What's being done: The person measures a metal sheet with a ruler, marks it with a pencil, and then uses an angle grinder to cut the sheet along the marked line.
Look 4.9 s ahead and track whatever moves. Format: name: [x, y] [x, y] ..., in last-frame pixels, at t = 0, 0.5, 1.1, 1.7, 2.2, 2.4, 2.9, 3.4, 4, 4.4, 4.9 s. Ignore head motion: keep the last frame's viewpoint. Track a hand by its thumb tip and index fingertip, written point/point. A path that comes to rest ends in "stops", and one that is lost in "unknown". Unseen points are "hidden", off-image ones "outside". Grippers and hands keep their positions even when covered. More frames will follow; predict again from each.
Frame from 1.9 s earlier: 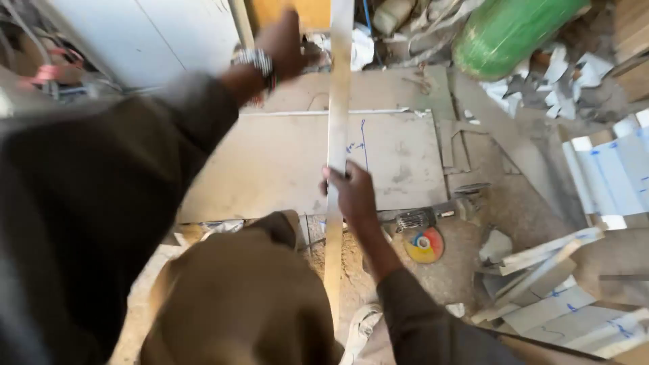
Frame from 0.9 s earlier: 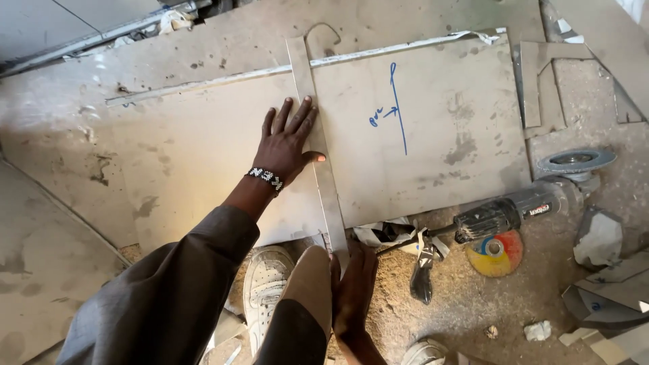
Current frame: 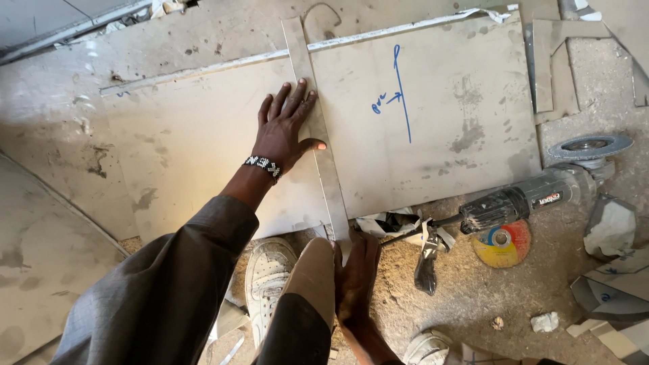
small marking pencil: hidden hidden hidden hidden hidden hidden [330, 73] [319, 64] [316, 55] [314, 48] [322, 68]
right hand: [332, 245]/[348, 231] [328, 243]/[346, 229] [328, 245]/[346, 229] [329, 245]/[347, 229] [332, 242]/[347, 224] [358, 222]/[355, 204] [330, 78]/[333, 74] [324, 64]/[321, 71] [332, 75]/[330, 83] [318, 52]/[321, 58] [325, 67]/[323, 76]

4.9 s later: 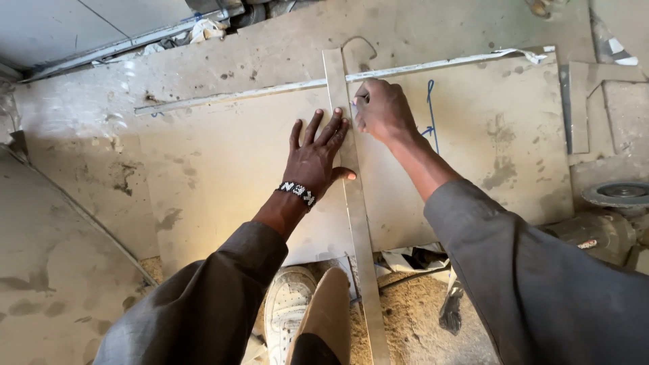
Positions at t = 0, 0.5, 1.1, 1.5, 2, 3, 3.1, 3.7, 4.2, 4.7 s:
long steel ruler: [357, 216] [360, 215] [363, 214] [365, 214] [362, 214] [366, 235] [363, 236] outside outside outside
angle grinder: [583, 238] [583, 238] [583, 238] [583, 238] [583, 238] [583, 238] [583, 238] [583, 238] [583, 238] [564, 253]
small marking pencil: [358, 98] [379, 199] [373, 206] [388, 242] [371, 150] hidden hidden hidden hidden hidden
right hand: [361, 98]/[358, 107] [376, 206]/[374, 215] [371, 208]/[373, 208] [382, 248]/[381, 255] [369, 150]/[369, 150] [364, 273]/[379, 255] [366, 271]/[377, 253] outside [599, 358]/[592, 337] [542, 238]/[543, 246]

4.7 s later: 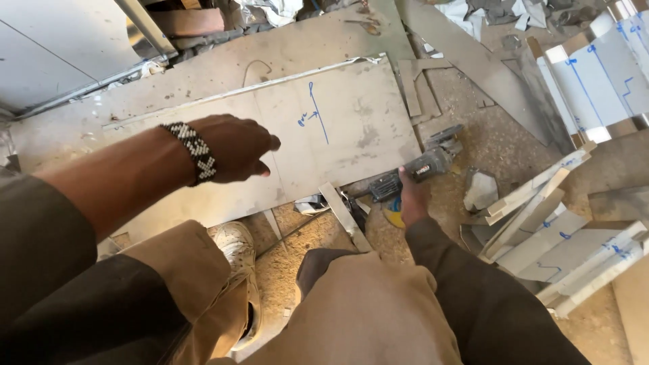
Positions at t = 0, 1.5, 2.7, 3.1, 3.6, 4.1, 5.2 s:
angle grinder: [414, 172] [298, 159] [261, 205] [253, 202] [260, 208] [257, 212] [316, 204]
grey flap disc: [445, 135] [288, 29] [270, 62] [267, 50] [281, 63] [272, 67] [438, 146]
metal grinder lock nut: hidden hidden [282, 57] [286, 46] [298, 56] [294, 53] hidden
left hand: [265, 172]/[267, 156] [286, 80]/[284, 74] [257, 118]/[271, 107] [240, 111]/[241, 90] [253, 121]/[252, 101] [272, 116]/[262, 101] [355, 167]/[329, 153]
right hand: [404, 169]/[416, 180] [234, 12]/[261, 11] [316, 92]/outside [291, 41]/outside [317, 47]/[272, 29] [263, 75]/[243, 42] [449, 157]/[442, 169]

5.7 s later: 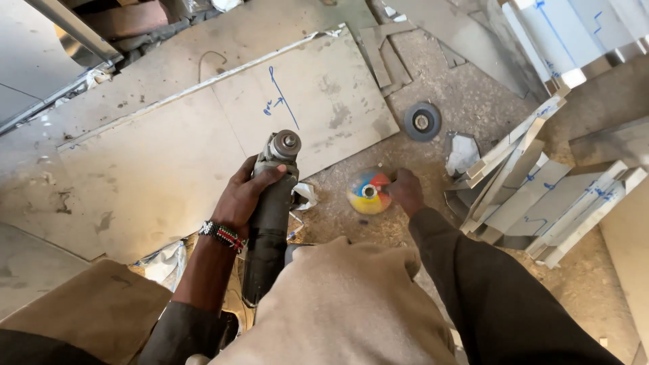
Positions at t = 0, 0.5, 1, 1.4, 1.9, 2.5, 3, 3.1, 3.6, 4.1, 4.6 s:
angle grinder: [271, 213] [249, 228] [239, 232] [242, 228] [243, 223] [244, 226] [243, 224] [243, 224] [244, 221] [253, 231] [262, 231]
cutting disc with colourful label: [370, 192] [213, 121] [191, 112] [199, 105] [182, 105] [187, 106] [190, 107] [185, 108] [158, 115] [197, 112] [168, 102]
metal grinder lock nut: hidden [296, 128] [301, 141] [351, 62] [187, 69] [199, 94] [203, 94] [196, 93] [202, 86] [241, 91] [232, 77]
left hand: [301, 167]/[287, 155] [247, 150]/[242, 132] [227, 158]/[228, 122] [224, 154]/[226, 119] [214, 151]/[225, 116] [215, 152]/[223, 117] [216, 153]/[225, 117] [215, 153]/[225, 119] [211, 150]/[218, 111] [233, 158]/[238, 114] [233, 147]/[239, 109]
right hand: [383, 186]/[396, 173] [279, 124]/[273, 120] [272, 139]/[261, 144] [292, 82]/[291, 66] [211, 76]/[191, 49] [210, 96]/[194, 84] [215, 87]/[206, 84] [211, 84]/[208, 77] [206, 79]/[167, 35] [191, 75]/[193, 15] [174, 117]/[146, 26]

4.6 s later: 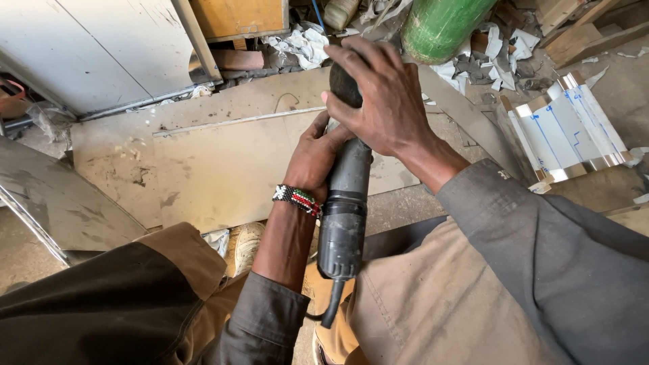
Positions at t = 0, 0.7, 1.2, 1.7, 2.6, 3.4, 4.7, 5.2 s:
angle grinder: [345, 198] [363, 182] [356, 161] [366, 184] [346, 183] [419, 151] [428, 165] [362, 157]
cutting disc with colourful label: [350, 86] [353, 66] [414, 107] [429, 154] [368, 115] [416, 72] [381, 112] [334, 106]
metal grinder lock nut: [360, 88] [363, 72] [418, 109] [431, 159] [373, 115] [414, 69] [375, 114] [332, 107]
left hand: [355, 128]/[347, 112] [361, 117]/[341, 99] [392, 134]/[372, 97] [404, 175]/[399, 134] [366, 143]/[346, 130] [266, 198]/[262, 206] [351, 216]/[361, 220] [382, 209]/[367, 197]
right hand: [323, 102]/[329, 47] [328, 81]/[342, 16] [430, 180]/[426, 177] [387, 270]/[386, 257] [400, 313]/[403, 309] [407, 135]/[408, 133] [409, 163]/[421, 134] [340, 148]/[355, 146]

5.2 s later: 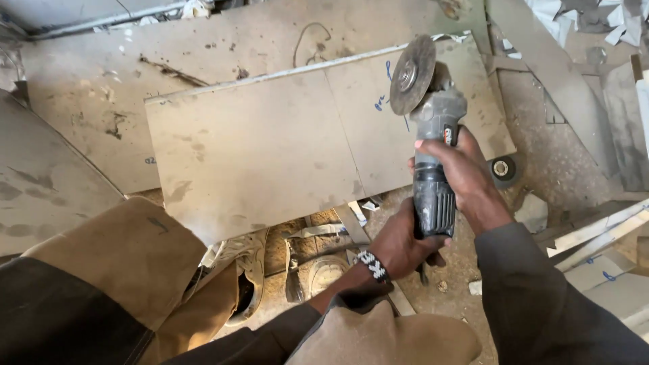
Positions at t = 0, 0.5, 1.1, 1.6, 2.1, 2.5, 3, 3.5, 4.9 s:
metal sheet with blue marking: [324, 140] [324, 140] [318, 134] [337, 128] stops
angle grinder: [436, 160] [481, 167] [467, 220] [449, 223] [441, 224] [441, 224] [444, 222] [438, 223] [428, 214]
cutting disc with colourful label: [412, 75] [459, 78] [404, 166] [385, 180] [380, 184] [381, 185] [384, 182] [378, 186] [372, 177]
metal grinder lock nut: [407, 76] [453, 78] [398, 167] [381, 181] [376, 185] [377, 186] [380, 183] [375, 186] [369, 178]
left hand: [453, 242]/[430, 216] [324, 133]/[316, 112] [275, 101]/[247, 70] [276, 114]/[254, 74] [276, 114]/[253, 74] [276, 115]/[255, 74] [274, 116]/[256, 75] [273, 118]/[255, 77] [272, 120]/[255, 81]
right hand: [409, 143]/[426, 138] [469, 150]/[475, 132] [444, 208]/[466, 167] [422, 215]/[440, 169] [415, 218]/[431, 173] [415, 222]/[434, 176] [417, 219]/[437, 174] [410, 223]/[432, 173] [405, 214]/[429, 178]

